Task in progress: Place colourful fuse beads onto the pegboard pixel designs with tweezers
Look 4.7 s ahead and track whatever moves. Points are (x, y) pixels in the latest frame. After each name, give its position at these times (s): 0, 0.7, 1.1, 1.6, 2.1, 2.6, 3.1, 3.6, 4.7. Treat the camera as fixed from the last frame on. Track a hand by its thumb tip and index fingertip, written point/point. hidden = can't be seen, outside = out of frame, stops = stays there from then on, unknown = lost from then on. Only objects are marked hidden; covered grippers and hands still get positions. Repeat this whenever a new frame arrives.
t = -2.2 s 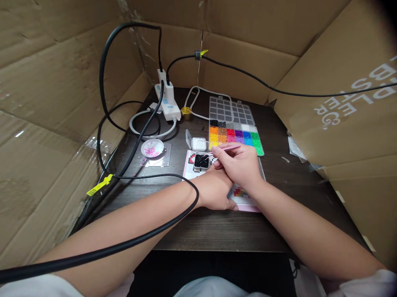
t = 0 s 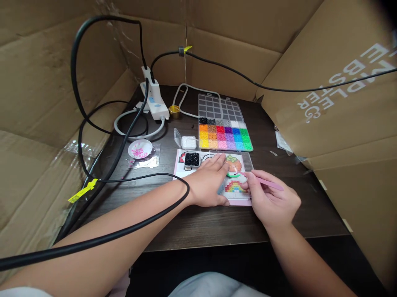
pink tweezers: (259, 181) (205, 152) (204, 152) (206, 150) (264, 166) (254, 177) (252, 178) (251, 178) (218, 146)
left hand: (227, 206)/(230, 163) (228, 205)/(237, 171) (227, 205)/(231, 175) (228, 205)/(235, 169) (228, 208)/(230, 163) (228, 206)/(229, 163) (228, 205)/(229, 164) (227, 205)/(229, 163) (228, 206)/(230, 169)
right hand: (247, 175)/(249, 171) (198, 150)/(195, 156) (196, 150)/(194, 155) (198, 149)/(197, 153) (245, 162)/(249, 156) (243, 174)/(245, 170) (242, 175)/(243, 172) (241, 175)/(242, 172) (207, 143)/(208, 147)

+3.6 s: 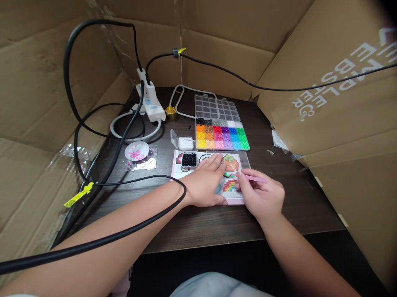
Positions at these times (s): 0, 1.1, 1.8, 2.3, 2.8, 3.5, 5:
pink tweezers: (248, 177) (214, 146) (209, 149) (259, 169) (251, 169) (246, 171) (206, 152)
left hand: (226, 205)/(226, 163) (227, 206)/(228, 169) (225, 206)/(226, 173) (226, 206)/(226, 162) (226, 205)/(225, 162) (226, 205)/(227, 163) (227, 205)/(224, 169)
right hand: (238, 175)/(239, 171) (204, 144)/(205, 148) (199, 147)/(201, 153) (245, 162)/(247, 162) (244, 168)/(244, 167) (241, 173)/(238, 170) (196, 153)/(196, 156)

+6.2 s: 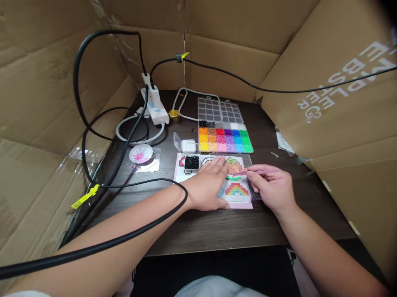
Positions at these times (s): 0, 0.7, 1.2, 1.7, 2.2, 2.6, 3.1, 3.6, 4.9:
pink tweezers: (251, 172) (248, 172) (247, 174) (248, 174) (237, 155) (207, 152) (254, 163) (249, 170) (249, 158)
right hand: (246, 172)/(245, 171) (242, 173)/(240, 172) (241, 175)/(238, 174) (241, 175)/(238, 174) (230, 155)/(228, 157) (199, 151)/(199, 155) (243, 165)/(241, 163) (240, 174)/(238, 172) (244, 159)/(244, 159)

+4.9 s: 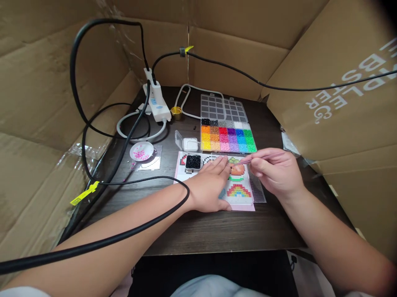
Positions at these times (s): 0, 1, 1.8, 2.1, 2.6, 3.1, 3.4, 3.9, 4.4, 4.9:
pink tweezers: (253, 159) (257, 167) (252, 172) (253, 171) (250, 179) (250, 180) (250, 179) (249, 179) (251, 179) (261, 174)
right hand: (248, 160)/(247, 159) (247, 167)/(246, 167) (242, 173)/(242, 173) (244, 170)/(246, 171) (239, 178)/(240, 173) (239, 178)/(239, 174) (238, 177)/(239, 173) (238, 176)/(238, 174) (238, 178)/(239, 174) (246, 170)/(246, 169)

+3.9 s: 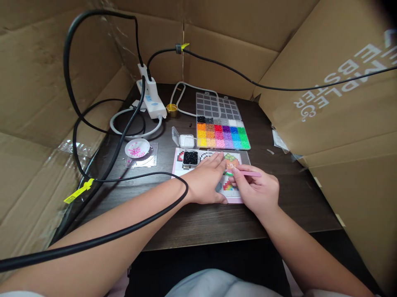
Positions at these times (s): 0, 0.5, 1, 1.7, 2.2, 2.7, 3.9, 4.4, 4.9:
pink tweezers: (244, 173) (245, 173) (255, 168) (246, 172) (246, 172) (242, 172) (246, 172) stops
right hand: (234, 171)/(234, 168) (234, 172)/(235, 168) (241, 164)/(241, 163) (235, 169)/(236, 169) (234, 171)/(234, 169) (231, 171)/(229, 168) (234, 171)/(234, 170) stops

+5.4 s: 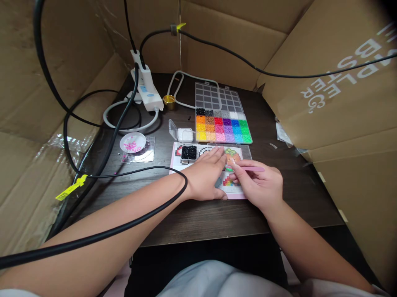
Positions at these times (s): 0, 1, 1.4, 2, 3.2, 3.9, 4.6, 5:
pink tweezers: (246, 168) (248, 169) (246, 168) (246, 168) (257, 166) (204, 140) (233, 133) (268, 152)
right hand: (233, 167)/(233, 165) (234, 168)/(235, 166) (233, 167)/(233, 165) (233, 167)/(233, 165) (243, 162)/(243, 162) (190, 140)/(194, 146) (221, 136)/(222, 137) (261, 154)/(256, 153)

